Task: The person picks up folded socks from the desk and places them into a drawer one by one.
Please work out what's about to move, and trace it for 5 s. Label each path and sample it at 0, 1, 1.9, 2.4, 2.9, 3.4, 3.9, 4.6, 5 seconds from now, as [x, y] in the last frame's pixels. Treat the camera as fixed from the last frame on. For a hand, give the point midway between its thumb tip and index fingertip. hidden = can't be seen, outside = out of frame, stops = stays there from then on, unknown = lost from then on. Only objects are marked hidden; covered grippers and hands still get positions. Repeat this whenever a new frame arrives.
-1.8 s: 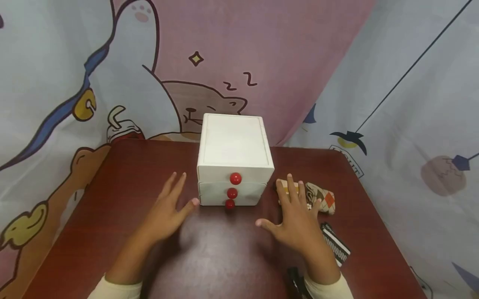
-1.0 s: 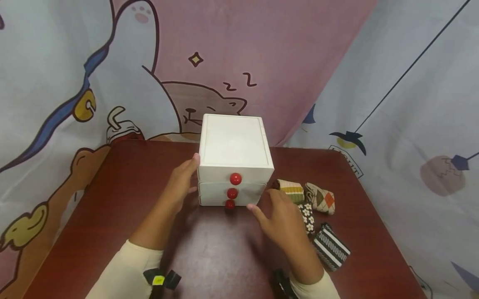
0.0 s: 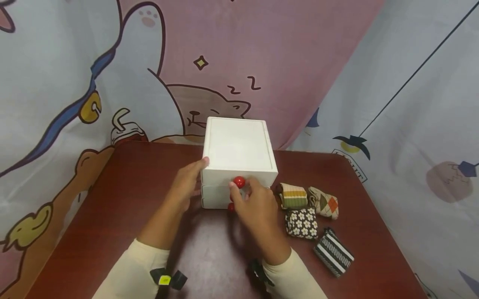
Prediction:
white drawer with red knob: [239, 178] [239, 190] [241, 203] [240, 211] [239, 215] [239, 221] stops
right hand: [243, 189] [243, 202] [246, 215] [245, 225] [245, 229] [246, 236] [252, 242] [309, 220] [316, 208]

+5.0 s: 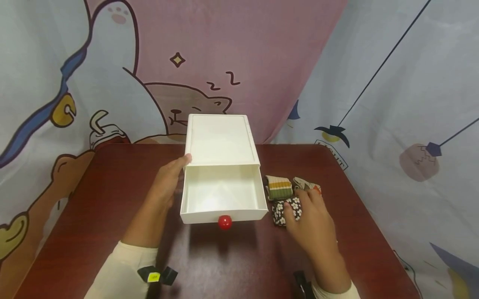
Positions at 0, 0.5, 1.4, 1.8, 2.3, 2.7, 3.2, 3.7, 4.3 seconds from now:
black floral folded socks: [285, 211] [285, 211] [279, 214] [278, 217] [276, 219] [275, 222] [276, 223] [277, 222] [280, 215]
right hand: [298, 197] [290, 205] [288, 214] [287, 214] [286, 219] [287, 222] [285, 220] [281, 211] [282, 202]

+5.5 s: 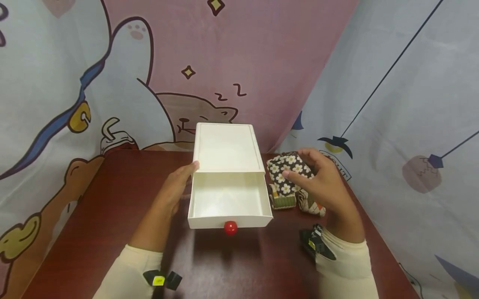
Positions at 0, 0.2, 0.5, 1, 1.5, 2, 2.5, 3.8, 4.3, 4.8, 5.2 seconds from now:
black floral folded socks: [289, 174] [277, 173] [256, 176] [223, 188] [211, 198] [208, 202] [206, 204] [212, 201] stops
right hand: [295, 164] [282, 162] [260, 168] [228, 181] [213, 197] [209, 201] [208, 201] [239, 186] [256, 178] [280, 170] [298, 176]

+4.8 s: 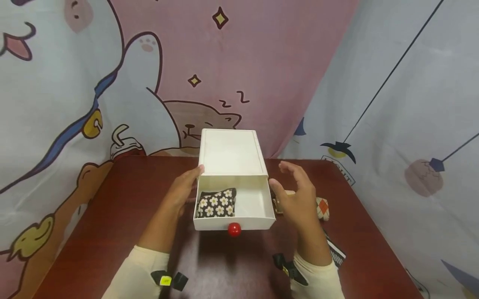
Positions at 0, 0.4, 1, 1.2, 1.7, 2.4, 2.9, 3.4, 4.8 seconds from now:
black and white striped folded socks: [335, 252] [335, 252] [335, 252] [335, 252] [335, 252] [326, 254] [323, 253] [322, 254] [315, 239]
right hand: [281, 172] [300, 178] [314, 198] [317, 202] [335, 216] [328, 236] [325, 240] [324, 238] [319, 224]

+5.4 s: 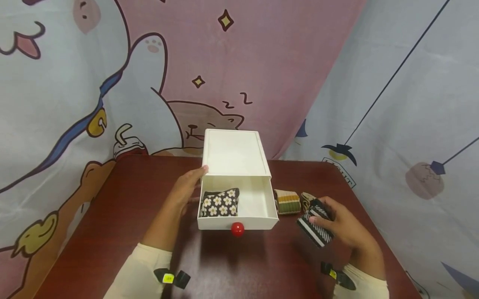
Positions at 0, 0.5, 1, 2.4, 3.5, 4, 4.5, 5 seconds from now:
black and white striped folded socks: [317, 223] [318, 209] [314, 197] [260, 185] [252, 205] [250, 206] [250, 205] [253, 202]
right hand: [317, 214] [319, 200] [315, 186] [259, 178] [247, 205] [248, 206] [247, 202] [248, 193]

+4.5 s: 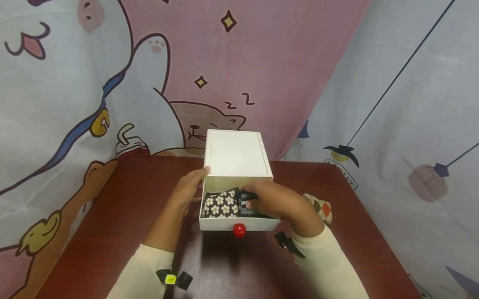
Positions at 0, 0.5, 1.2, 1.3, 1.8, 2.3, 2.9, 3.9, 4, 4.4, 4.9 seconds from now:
white drawer with red knob: [239, 223] [239, 223] [239, 223] [239, 223] [239, 223] [239, 223] [240, 219] [238, 194] [238, 192] [238, 185] [238, 183]
right hand: [248, 203] [249, 193] [242, 215] [243, 218] [243, 231] [243, 229] [242, 224] [241, 199] [241, 196] [240, 190] [240, 188]

